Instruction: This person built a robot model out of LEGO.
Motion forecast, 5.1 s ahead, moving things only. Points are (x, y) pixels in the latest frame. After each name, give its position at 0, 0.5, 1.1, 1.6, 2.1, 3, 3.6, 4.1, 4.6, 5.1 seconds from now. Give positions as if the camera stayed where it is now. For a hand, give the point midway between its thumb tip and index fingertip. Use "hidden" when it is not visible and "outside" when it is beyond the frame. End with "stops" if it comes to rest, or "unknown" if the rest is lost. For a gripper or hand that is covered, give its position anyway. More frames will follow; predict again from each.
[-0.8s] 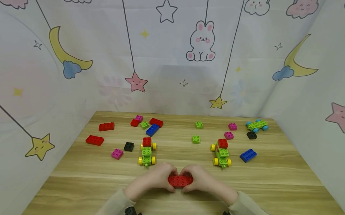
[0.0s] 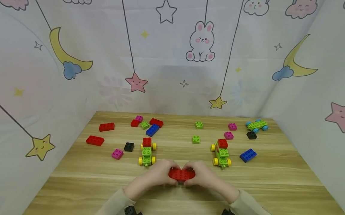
long red brick beam with blue brick underneath: (182, 176) (184, 172) (188, 168) (189, 167) (190, 166) (190, 166) (192, 163) (192, 158) (191, 153) (190, 153)
green brick car with yellow wheels and red top: (147, 152) (147, 152) (147, 152) (147, 152) (147, 152) (147, 153) (147, 153) (158, 157) (169, 163) (174, 170)
left hand: (176, 177) (177, 171) (173, 160) (155, 143) (147, 138) (147, 139) (147, 140) (157, 145) (170, 150) (176, 157)
right hand: (179, 177) (180, 173) (182, 169) (183, 167) (183, 166) (183, 166) (184, 163) (185, 157) (184, 152) (182, 153)

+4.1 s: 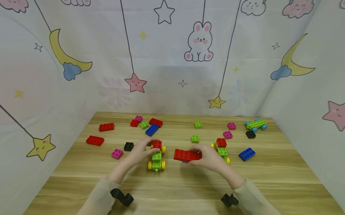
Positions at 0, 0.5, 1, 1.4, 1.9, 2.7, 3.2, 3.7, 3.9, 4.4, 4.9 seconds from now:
green brick car with yellow wheels and red top: (157, 156) (168, 162) (173, 169) (176, 173) stops
left hand: (157, 144) (169, 150) (175, 156) (176, 161) (176, 163) (176, 163) (176, 158) stops
right hand: (184, 157) (183, 151) (182, 152) (182, 156) (183, 158) (182, 159) (183, 159) (183, 159) (181, 158) (175, 158) (175, 159)

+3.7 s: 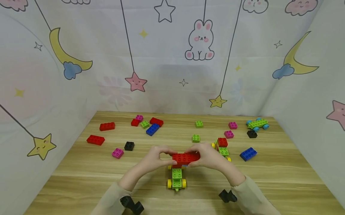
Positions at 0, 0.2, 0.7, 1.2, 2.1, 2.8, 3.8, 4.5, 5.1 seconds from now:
left hand: (175, 157) (175, 157) (175, 157) (174, 157) (175, 158) (175, 158) (178, 151) (195, 151) (197, 159)
right hand: (183, 159) (181, 158) (176, 158) (175, 159) (176, 159) (176, 159) (184, 150) (209, 136) (218, 139)

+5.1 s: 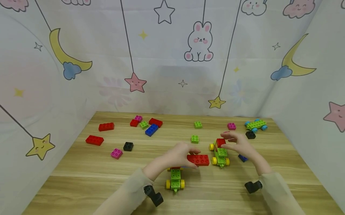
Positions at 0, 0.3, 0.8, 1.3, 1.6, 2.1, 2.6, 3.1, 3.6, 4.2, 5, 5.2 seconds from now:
green brick car with yellow wheels and red top: (220, 152) (220, 152) (221, 152) (216, 154) (212, 159) (207, 166) (204, 170) stops
right hand: (217, 139) (218, 141) (217, 141) (214, 143) (209, 147) (203, 153) (198, 157) (198, 159) (198, 159) (199, 157) stops

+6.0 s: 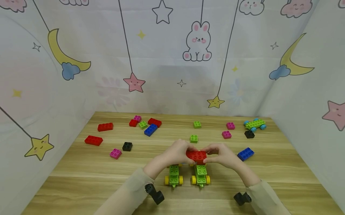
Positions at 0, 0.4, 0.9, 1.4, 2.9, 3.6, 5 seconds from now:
left hand: (194, 157) (193, 157) (194, 157) (193, 156) (175, 155) (175, 153) (130, 137)
right hand: (198, 155) (198, 155) (198, 155) (198, 155) (182, 155) (179, 152) (178, 152)

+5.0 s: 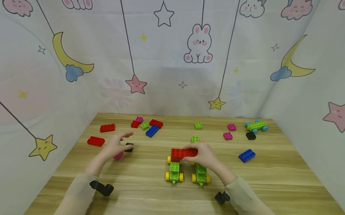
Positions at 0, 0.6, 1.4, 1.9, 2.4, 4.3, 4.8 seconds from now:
small black square brick: (129, 148) (129, 148) (129, 147) (134, 141) (147, 139) (170, 149) (171, 149)
left hand: (132, 138) (130, 144) (130, 147) (135, 140) (148, 139) (172, 149) (172, 149)

